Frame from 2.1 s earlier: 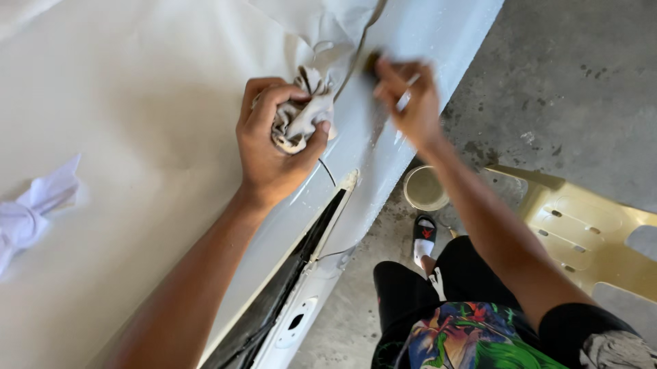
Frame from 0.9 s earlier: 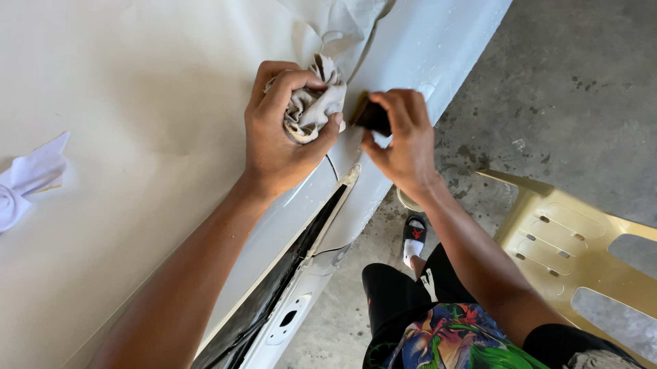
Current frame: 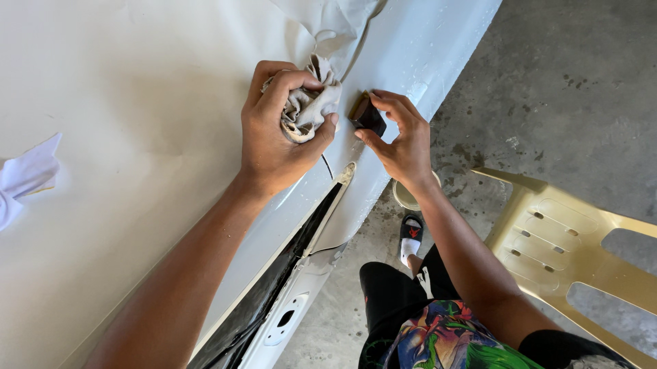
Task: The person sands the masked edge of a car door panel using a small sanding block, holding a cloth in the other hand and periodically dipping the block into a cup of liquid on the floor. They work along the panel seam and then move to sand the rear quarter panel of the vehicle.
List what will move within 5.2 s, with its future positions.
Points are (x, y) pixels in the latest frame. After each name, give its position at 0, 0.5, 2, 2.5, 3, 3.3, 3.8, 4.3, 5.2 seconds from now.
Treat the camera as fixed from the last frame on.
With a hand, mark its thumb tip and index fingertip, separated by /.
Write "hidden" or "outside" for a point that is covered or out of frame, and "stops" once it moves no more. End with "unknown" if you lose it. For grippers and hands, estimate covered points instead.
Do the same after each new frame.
crumpled off-white cloth: (308, 103) (308, 104) (300, 110) (309, 125) (271, 116) (271, 99) (300, 150) (285, 163) (296, 134)
small black sanding block: (368, 115) (368, 115) (381, 77) (380, 84) (380, 91) (358, 90) (362, 79) (354, 81) (366, 75)
left hand: (329, 115)/(315, 87) (329, 115)/(315, 88) (333, 128)/(326, 113) (336, 132)/(328, 121) (297, 122)/(282, 113) (288, 106)/(272, 99) (327, 171)/(322, 124) (320, 185)/(317, 142) (314, 158)/(298, 93)
right hand: (357, 132)/(370, 101) (352, 137)/(371, 102) (368, 91)/(383, 64) (360, 91)/(367, 73) (361, 99)/(369, 101) (342, 102)/(350, 83) (358, 99)/(370, 77) (344, 101)/(358, 70) (353, 92)/(368, 58)

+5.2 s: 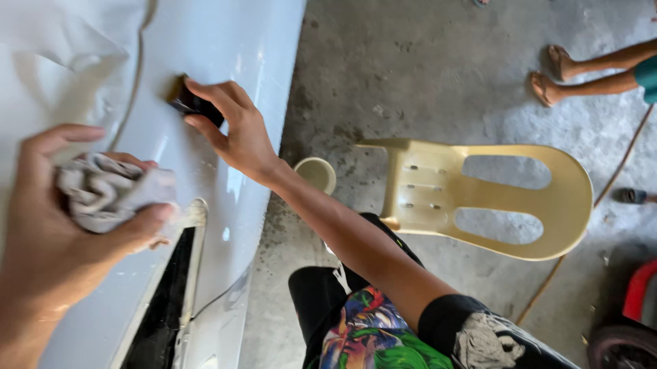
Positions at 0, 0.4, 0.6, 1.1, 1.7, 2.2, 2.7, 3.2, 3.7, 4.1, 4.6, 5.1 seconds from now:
crumpled off-white cloth: (115, 195) (114, 189) (115, 191) (85, 192) (117, 179) (128, 170) (128, 173) (129, 170) (109, 172) (106, 166) (103, 171) (90, 165)
small black sanding block: (193, 100) (193, 108) (174, 163) (185, 154) (180, 127) stops
left hand: (154, 214)/(97, 145) (174, 202)/(110, 135) (171, 197)/(129, 156) (144, 194)/(100, 159) (163, 195)/(156, 195) (177, 178)/(177, 188) (173, 180)/(172, 187) (176, 180)/(175, 184) (153, 172)/(154, 173) (133, 169)/(135, 166) (116, 186)/(119, 176) (104, 179)/(108, 170)
right hand: (187, 122)/(186, 82) (188, 131)/(190, 93) (177, 170)/(172, 130) (185, 166)/(181, 123) (187, 155)/(184, 112) (185, 156)/(183, 114) (189, 158)/(185, 115) (189, 156)/(184, 117) (189, 156)/(183, 116) (189, 156)/(183, 117) (190, 154)/(185, 113) (189, 150)/(182, 106)

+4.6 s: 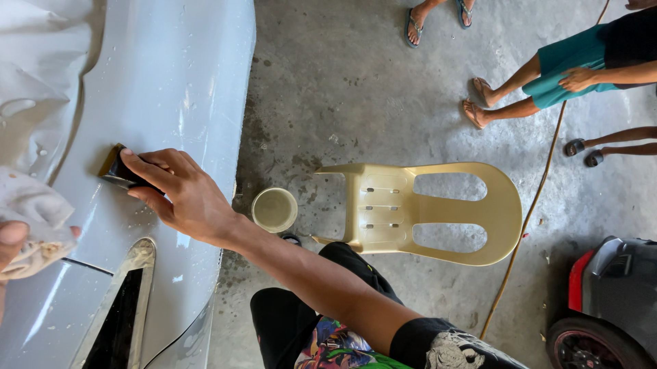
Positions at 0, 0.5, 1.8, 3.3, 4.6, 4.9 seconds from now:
crumpled off-white cloth: (33, 220) (17, 215) outside outside outside outside
small black sanding block: (124, 168) (124, 168) (122, 101) (118, 79) (96, 194) (110, 192)
left hand: (49, 236)/(53, 224) (34, 229)/(39, 219) (53, 203)/outside (45, 186)/outside (58, 211)/(12, 208) (50, 199)/outside
right hand: (132, 194)/(126, 155) (132, 190)/(123, 149) (129, 142)/(110, 102) (153, 111)/(109, 73) (122, 206)/(106, 178) (132, 201)/(118, 175)

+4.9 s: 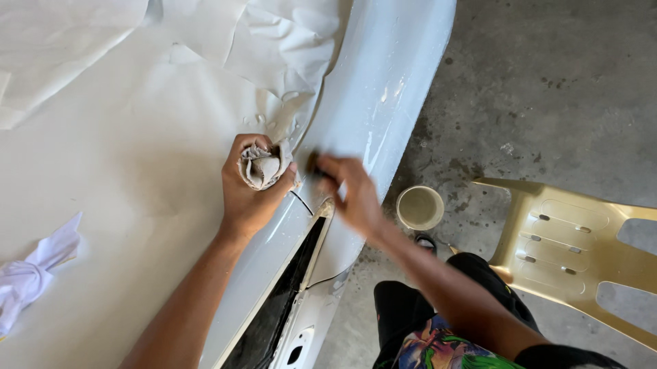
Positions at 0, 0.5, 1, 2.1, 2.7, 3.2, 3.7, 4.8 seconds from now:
crumpled off-white cloth: (265, 166) (273, 168) (273, 168) (266, 172) (248, 178) (258, 176) (278, 169) (281, 167)
small black sanding block: (317, 167) (322, 171) (321, 186) (316, 213) (316, 170) (333, 147) (341, 152) (350, 130)
left hand: (293, 166)/(270, 150) (300, 171)/(278, 152) (300, 170)/(279, 151) (296, 177)/(273, 151) (279, 185)/(257, 166) (293, 183)/(266, 155) (306, 175)/(282, 152) (306, 175)/(282, 150)
right hand: (328, 177)/(325, 156) (329, 181)/(333, 160) (330, 186)/(335, 166) (323, 217)/(324, 196) (323, 184)/(325, 162) (338, 165)/(336, 147) (337, 169)/(344, 150) (349, 145)/(355, 128)

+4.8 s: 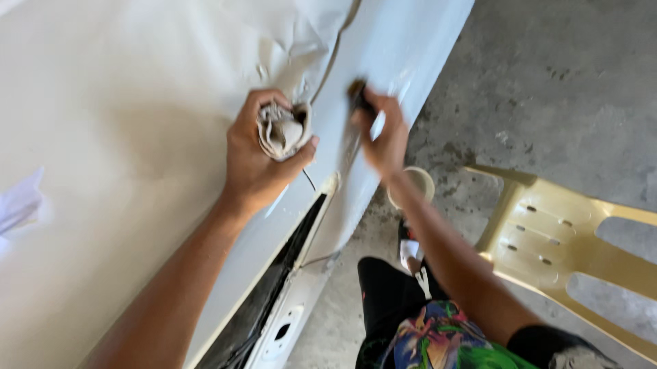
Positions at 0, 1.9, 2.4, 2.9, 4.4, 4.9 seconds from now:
crumpled off-white cloth: (284, 130) hidden (269, 151) (296, 60) (313, 41) (312, 37)
small black sanding block: (360, 97) (404, 200) (433, 155) (356, 101) (390, 63) (382, 72)
right hand: (357, 114)/(367, 95) (412, 192)/(403, 193) (442, 152)/(423, 142) (340, 112)/(332, 84) (371, 90)/(384, 73) (372, 98)/(383, 81)

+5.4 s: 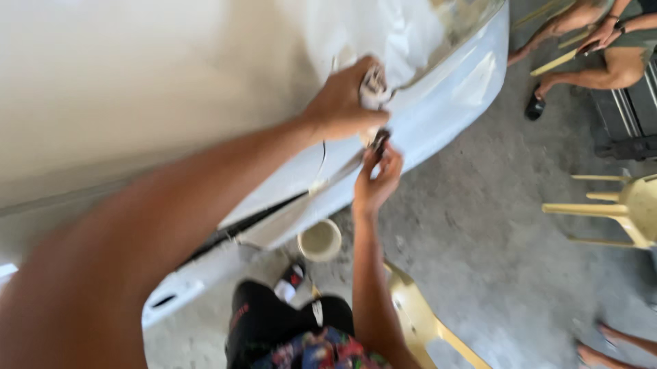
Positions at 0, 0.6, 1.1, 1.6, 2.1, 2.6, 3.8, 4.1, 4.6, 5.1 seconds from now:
crumpled off-white cloth: (375, 90) (354, 93) (342, 82) (334, 76) (332, 80) (331, 88) stops
small black sanding block: (379, 142) (335, 157) (321, 144) (311, 154) (300, 163) (300, 166) (368, 146) (336, 156) (355, 158) (332, 164)
left hand: (386, 117)/(383, 83) (366, 118)/(363, 88) (364, 100)/(357, 66) (353, 91)/(344, 57) (351, 98)/(344, 63) (348, 105)/(343, 71) stops
right hand: (365, 154)/(377, 148) (332, 165)/(346, 156) (324, 161)/(334, 145) (309, 167)/(322, 147) (301, 173)/(312, 152) (305, 175)/(318, 164) (356, 150)/(370, 143) (322, 166)/(337, 158) (333, 165)/(350, 161) (315, 175)/(331, 173)

